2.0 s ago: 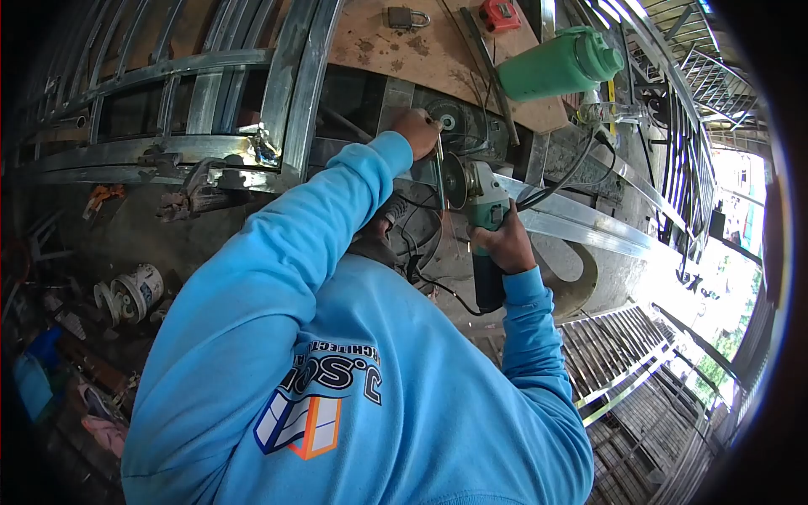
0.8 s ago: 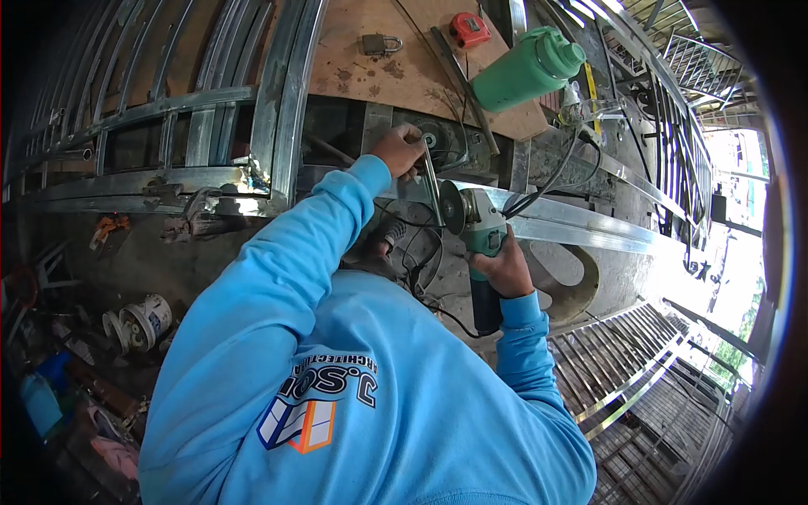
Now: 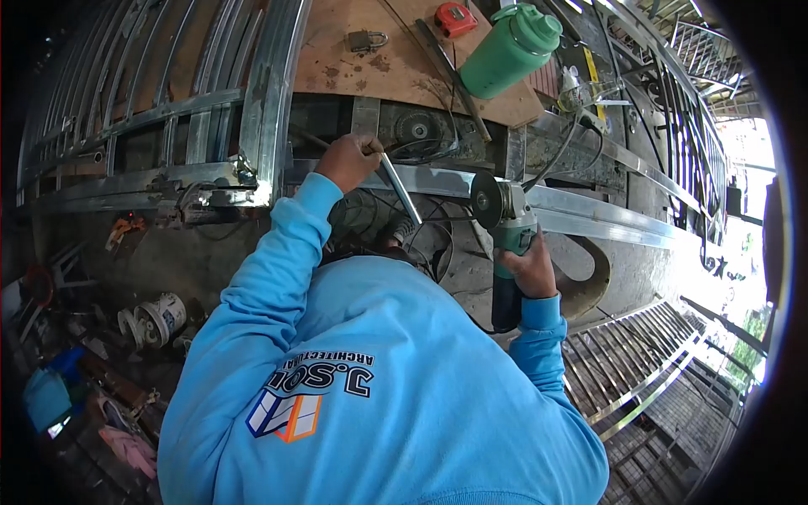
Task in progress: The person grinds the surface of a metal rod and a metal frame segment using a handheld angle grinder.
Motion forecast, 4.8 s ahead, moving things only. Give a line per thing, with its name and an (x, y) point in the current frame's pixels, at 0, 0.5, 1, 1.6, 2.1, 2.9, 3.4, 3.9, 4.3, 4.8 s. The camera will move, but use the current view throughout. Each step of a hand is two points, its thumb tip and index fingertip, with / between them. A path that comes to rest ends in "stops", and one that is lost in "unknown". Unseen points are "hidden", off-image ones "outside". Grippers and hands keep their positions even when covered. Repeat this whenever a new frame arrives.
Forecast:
green angle grinder: (511, 240) (506, 222) (500, 219) (482, 192) (418, 97) (406, 52) (406, 56) stops
short metal tube: (399, 187) (380, 165) (384, 175) (379, 166) (379, 166) (379, 166) hidden hidden hidden hidden
left hand: (379, 155)/(378, 152) (349, 136)/(350, 130) (360, 145)/(351, 141) (384, 176)/(373, 150) (436, 189)/(415, 151) (433, 111)/(388, 88) (436, 112)/(382, 92) (360, 173)/(363, 150) (357, 170)/(360, 152) (358, 193)/(357, 179)
right hand: (500, 252)/(514, 222) (496, 237)/(508, 196) (490, 235)/(500, 194) (473, 205)/(481, 172) (411, 97)/(403, 91) (588, 119)/(596, 120) (578, 121)/(586, 120) (592, 131)/(598, 118) (561, 160)/(567, 156) (464, 173)/(470, 160)

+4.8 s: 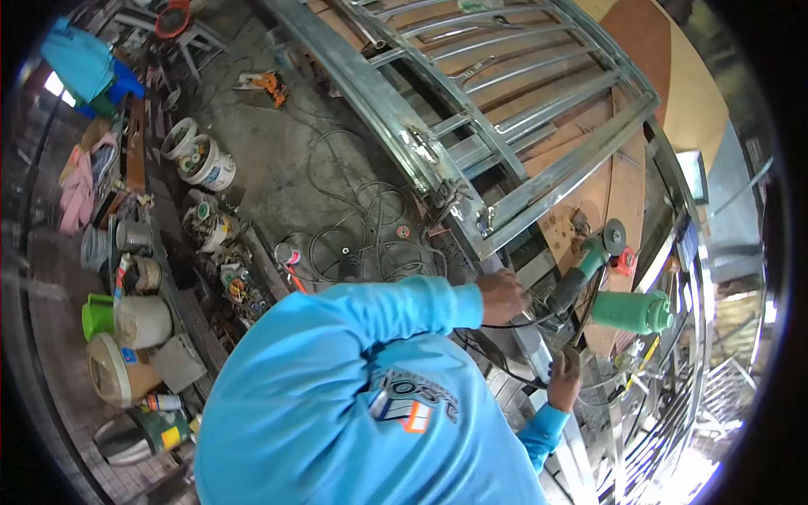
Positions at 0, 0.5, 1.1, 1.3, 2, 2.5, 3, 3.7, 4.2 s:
short metal tube: hidden (452, 299) (366, 184) (342, 162) (277, 46) (231, 54) (249, 19) outside outside
left hand: (511, 307)/(517, 299) (406, 297)/(412, 286) (317, 150)/(326, 142) (296, 126)/(302, 125) (263, 48)/(270, 51) (215, 64)/(222, 68) (226, 28)/(232, 32) outside outside
right hand: (560, 353)/(565, 348) (452, 343)/(454, 339) (571, 331)/(577, 327) (586, 283)/(588, 283) (406, 10)/(418, 18) (416, 42)/(426, 44) (422, 28)/(433, 21) outside outside

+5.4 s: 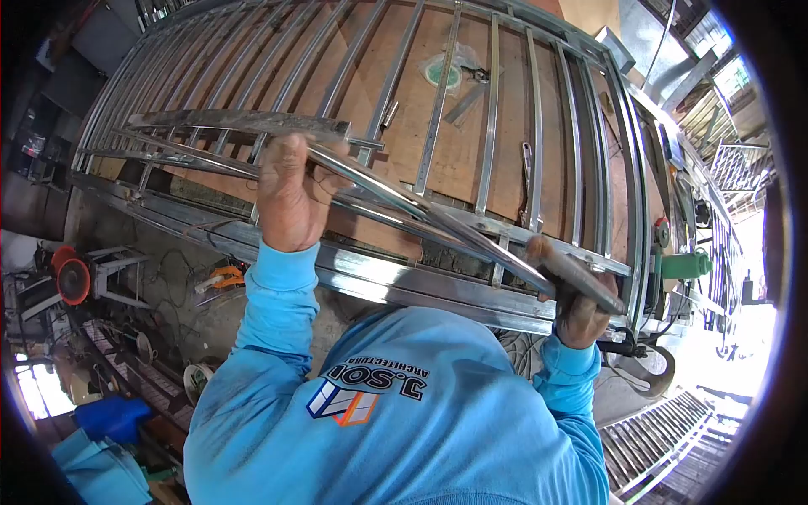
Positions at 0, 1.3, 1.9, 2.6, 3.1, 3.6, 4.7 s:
short metal tube: (353, 174) (389, 262) (416, 256) (417, 238) (426, 215) hidden hidden
long shiny metal rod: (477, 240) (470, 281) (477, 276) (488, 272) (471, 256) (580, 161) (624, 331)
metal file with wooden handle: (578, 274) (517, 307) (529, 277) (566, 269) (547, 309) (556, 273) (596, 300)
left hand: (287, 143)/(314, 134) (368, 274)/(363, 260) (380, 258)/(380, 242) (387, 242)/(382, 227) (406, 200)/(407, 183) (546, 295)/(552, 237) (585, 296)/(587, 282)
right hand: (599, 285)/(573, 271) (536, 332)/(529, 295) (557, 294)/(530, 275) (593, 299)/(565, 275) (551, 342)/(528, 321) (513, 304)/(523, 282) (556, 406)/(576, 386)

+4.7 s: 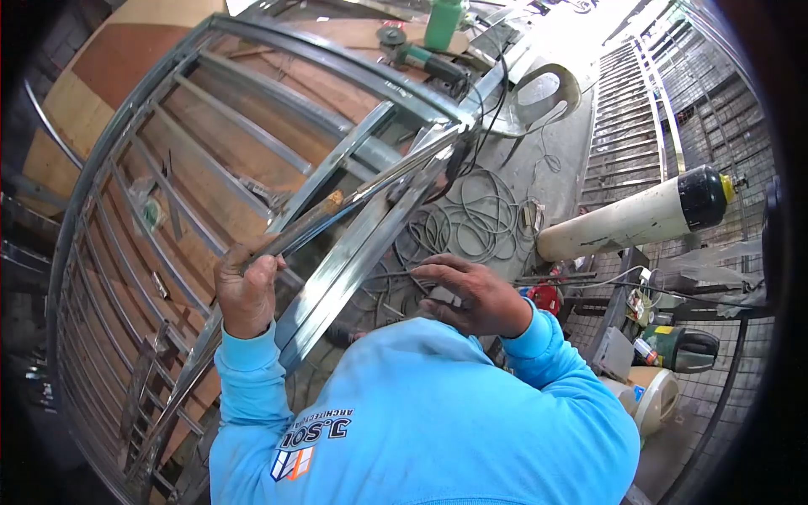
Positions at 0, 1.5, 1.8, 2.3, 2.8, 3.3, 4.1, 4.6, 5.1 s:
green angle grinder: (419, 56) (419, 56) (410, 54) (435, 39) (563, 69) (588, 96) (578, 88) (574, 84) (581, 81)
long shiny metal rod: (372, 187) (465, 92) (465, 95) (464, 89) (463, 98) (470, 101) (468, 95) (465, 95) (469, 89)
metal file with wooden handle: (297, 230) (429, 78) (433, 78) hidden hidden hidden hidden hidden hidden
left hand: (266, 260)/(273, 235) (426, 57)/(412, 65) (427, 59)/(412, 64) (429, 58)/(414, 61) (417, 61)/(407, 64) (432, 65)/(414, 73) (436, 61)/(421, 63) (441, 62)/(428, 58) (445, 63)/(436, 57)
right hand: (426, 308)/(415, 274) (487, 68)/(483, 69) (422, 68)/(423, 59) (445, 51)/(439, 44) (574, 74)/(551, 77) (596, 96)/(572, 96) (585, 89)/(567, 90) (578, 83)/(563, 85) (583, 81)/(570, 84)

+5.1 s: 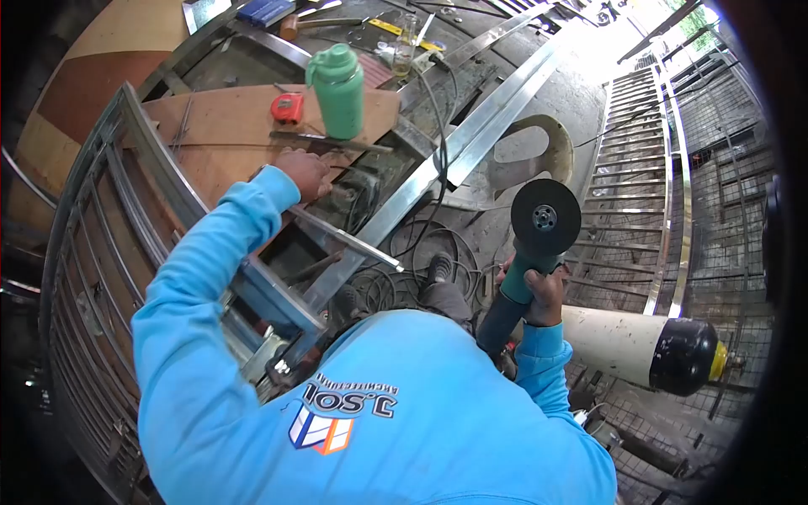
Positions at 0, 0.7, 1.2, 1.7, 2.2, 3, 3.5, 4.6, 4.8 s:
green angle grinder: (526, 271) (586, 188) (585, 178) (585, 171) (581, 169) (581, 169) (543, 232) (467, 272) (457, 276)
long shiny metal rod: (350, 240) hidden hidden hidden hidden (426, 180) (373, 253) (359, 260) (361, 259)
left hand: (325, 189)/(320, 172) (443, 68)/(443, 65) (436, 50)/(428, 48) (437, 52)/(428, 53) (435, 52)/(429, 53) (448, 92)/(414, 99) (327, 173)/(306, 174) (282, 195)/(255, 195) (288, 189)/(257, 190)
right hand: (530, 272)/(518, 247) (589, 188)/(571, 191) (590, 178)/(570, 184) (588, 169)/(570, 176) (584, 167)/(566, 175) (584, 166)/(571, 168) (549, 225)/(535, 212) (470, 286)/(460, 257) (460, 289)/(450, 258)

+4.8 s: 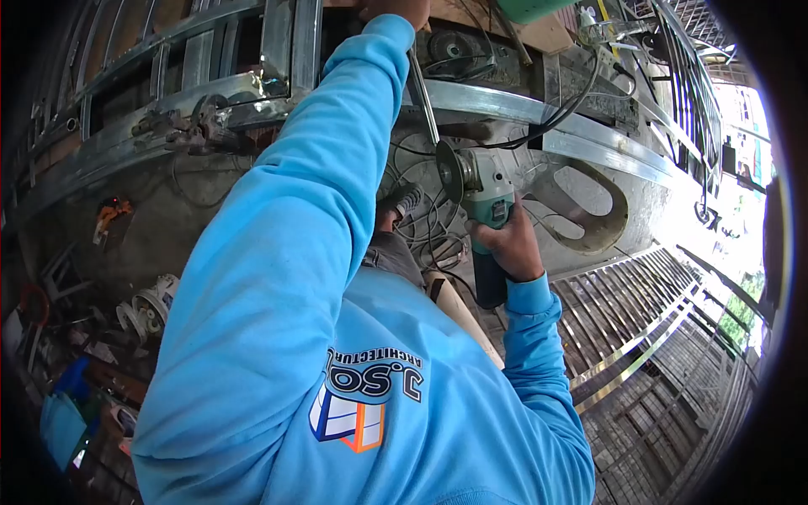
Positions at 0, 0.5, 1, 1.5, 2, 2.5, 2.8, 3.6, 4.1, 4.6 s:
green angle grinder: (487, 212) (490, 204) (487, 197) stops
right hand: (473, 227)/(488, 191) (479, 219)/(492, 187) (475, 211)/(490, 181) (476, 211)/(491, 183) stops

